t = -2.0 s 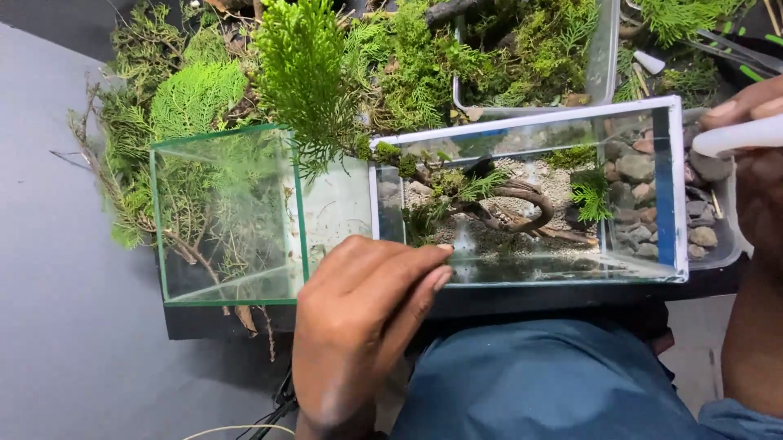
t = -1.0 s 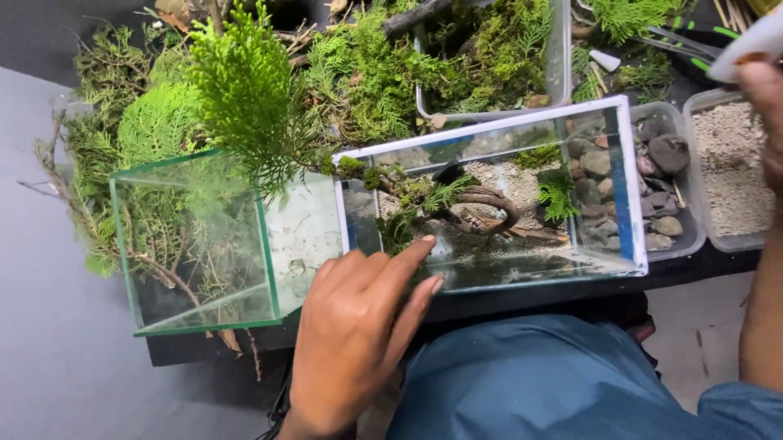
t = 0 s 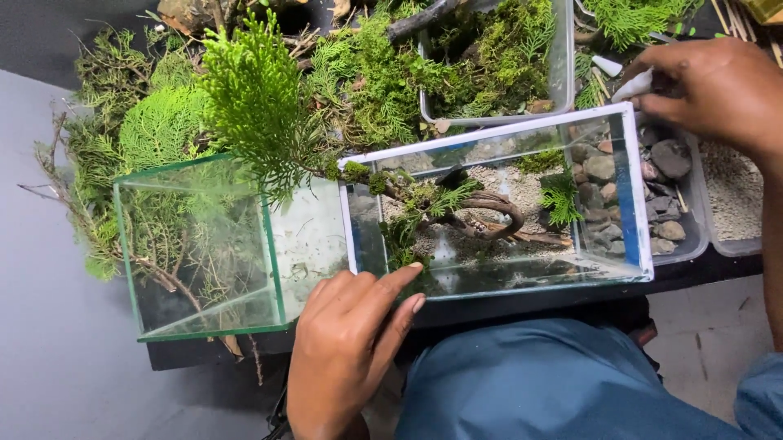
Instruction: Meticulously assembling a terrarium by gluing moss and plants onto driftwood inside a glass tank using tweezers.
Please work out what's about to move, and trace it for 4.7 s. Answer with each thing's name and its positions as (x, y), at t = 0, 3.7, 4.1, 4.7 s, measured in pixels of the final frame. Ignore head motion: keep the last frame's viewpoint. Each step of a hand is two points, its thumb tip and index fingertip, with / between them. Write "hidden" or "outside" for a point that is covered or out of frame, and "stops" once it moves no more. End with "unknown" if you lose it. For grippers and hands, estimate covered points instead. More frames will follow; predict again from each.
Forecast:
white glue bottle: (636, 86) (627, 107) stops
left hand: (421, 302)/(418, 269) (449, 259)/(428, 219) (455, 257)/(430, 229) (458, 258)/(429, 230)

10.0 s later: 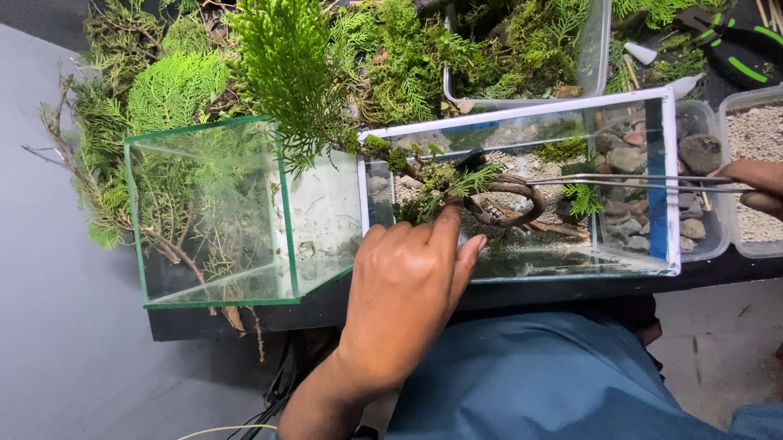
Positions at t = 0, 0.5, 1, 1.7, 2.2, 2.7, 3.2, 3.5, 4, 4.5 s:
long metal tweezers: (642, 181) (642, 181) (643, 181) hidden hidden hidden outside (775, 2) outside outside
left hand: (480, 242)/(453, 218) (480, 242)/(452, 218) (479, 242)/(452, 217) (479, 242)/(453, 211) (476, 257)/(457, 209) (445, 355)/(452, 313) (460, 314)/(459, 308) (459, 301)/(446, 298) (445, 287)/(439, 274) (444, 287)/(439, 272)

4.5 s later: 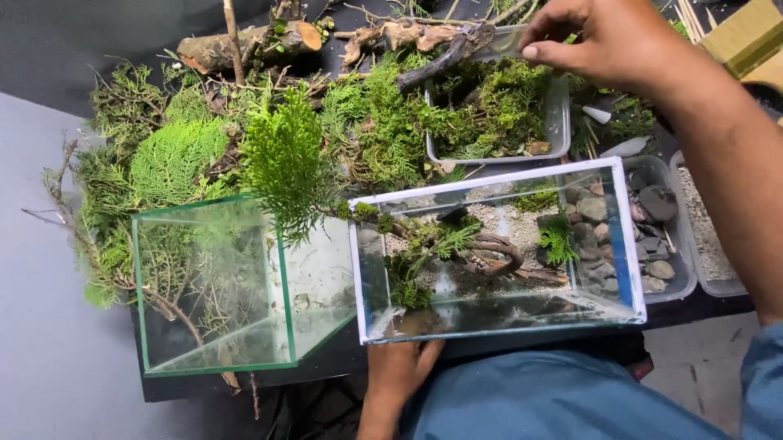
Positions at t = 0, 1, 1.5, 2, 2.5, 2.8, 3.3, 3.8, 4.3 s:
small green moss tuft: hidden hidden (538, 77) (554, 74) (568, 80) (580, 85) (578, 68) (596, 53) (637, 109)
left hand: (438, 332)/(432, 317) (438, 332)/(432, 314) (451, 358)/(449, 342) outside/(493, 400) (535, 139)/(587, 60) (550, 107)/(535, 95) (526, 94)/(520, 81) (514, 61)/outside (631, 136)/(626, 100)
right hand: (527, 57)/(517, 49) (519, 63)/(506, 47) (535, 69)/(532, 55) (564, 70)/(569, 46) (582, 89)/(585, 59) (587, 100)/(581, 61) (593, 64)/(596, 47) (610, 51)/(616, 29) (653, 114)/(684, 65)

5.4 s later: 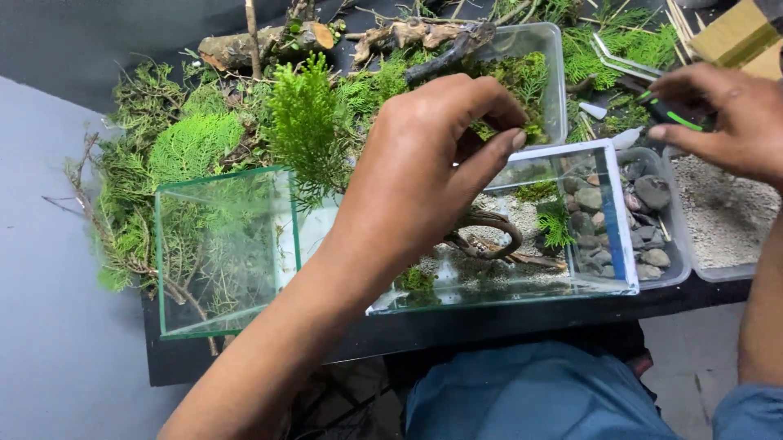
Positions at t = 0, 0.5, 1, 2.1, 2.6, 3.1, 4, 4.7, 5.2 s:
white glue bottle: (626, 138) (632, 113) (476, 89) hidden hidden (407, 71) (401, 75) (409, 80) (479, 131)
long metal tweezers: (642, 71) (642, 71) hidden (652, 67) (749, 38) (636, 163) (614, 161) (618, 154) (712, 140)
small green moss tuft: (533, 132) (529, 138) (539, 162) (535, 127) (528, 121) (518, 113) (516, 107) (609, 109) (641, 110)
left hand: (519, 137)/(520, 131) (517, 141)/(516, 138) (529, 164)/(529, 152) (526, 129)/(525, 120) (515, 121)/(515, 114) (505, 113)/(503, 114) (505, 112)/(502, 118) (519, 114)/(510, 118) (507, 193)/(507, 170)
right hand: (652, 136)/(652, 88) (648, 122)/(655, 63) (562, 127)/outside (677, 86)/(666, 71) (723, 92)/(724, 62) (689, 202)/(680, 146) (663, 206)/(652, 147) (658, 207)/(633, 169) (718, 190)/(674, 164)

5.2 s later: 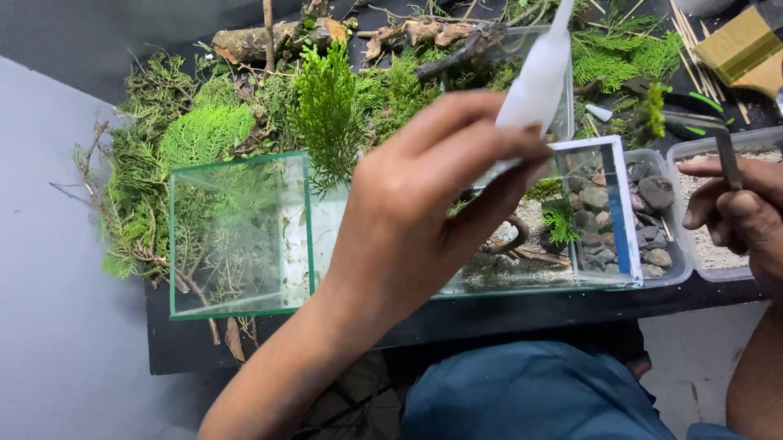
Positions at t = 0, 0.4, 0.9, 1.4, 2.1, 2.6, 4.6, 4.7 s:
white glue bottle: (536, 83) (472, 251) (441, 279) (425, 291) (423, 290) (422, 286) (429, 269) (427, 269)
long metal tweezers: (722, 141) (661, 180) (646, 199) (665, 198) hidden hidden hidden (634, 265)
small green moss tuft: (652, 110) (572, 184) (560, 209) hidden hidden hidden hidden (510, 264)
left hand: (534, 171)/(535, 148) (455, 303)/(460, 292) (420, 319)/(427, 304) (407, 328)/(417, 314) (409, 332)/(418, 317) (406, 325)/(418, 308) (418, 315)/(414, 300) (422, 310)/(414, 298)
right hand: (727, 189)/(683, 164) (699, 218)/(655, 191) (693, 234)/(650, 206) (715, 225)/(681, 183) (662, 227)/(639, 192) (640, 210)/(650, 223) unknown

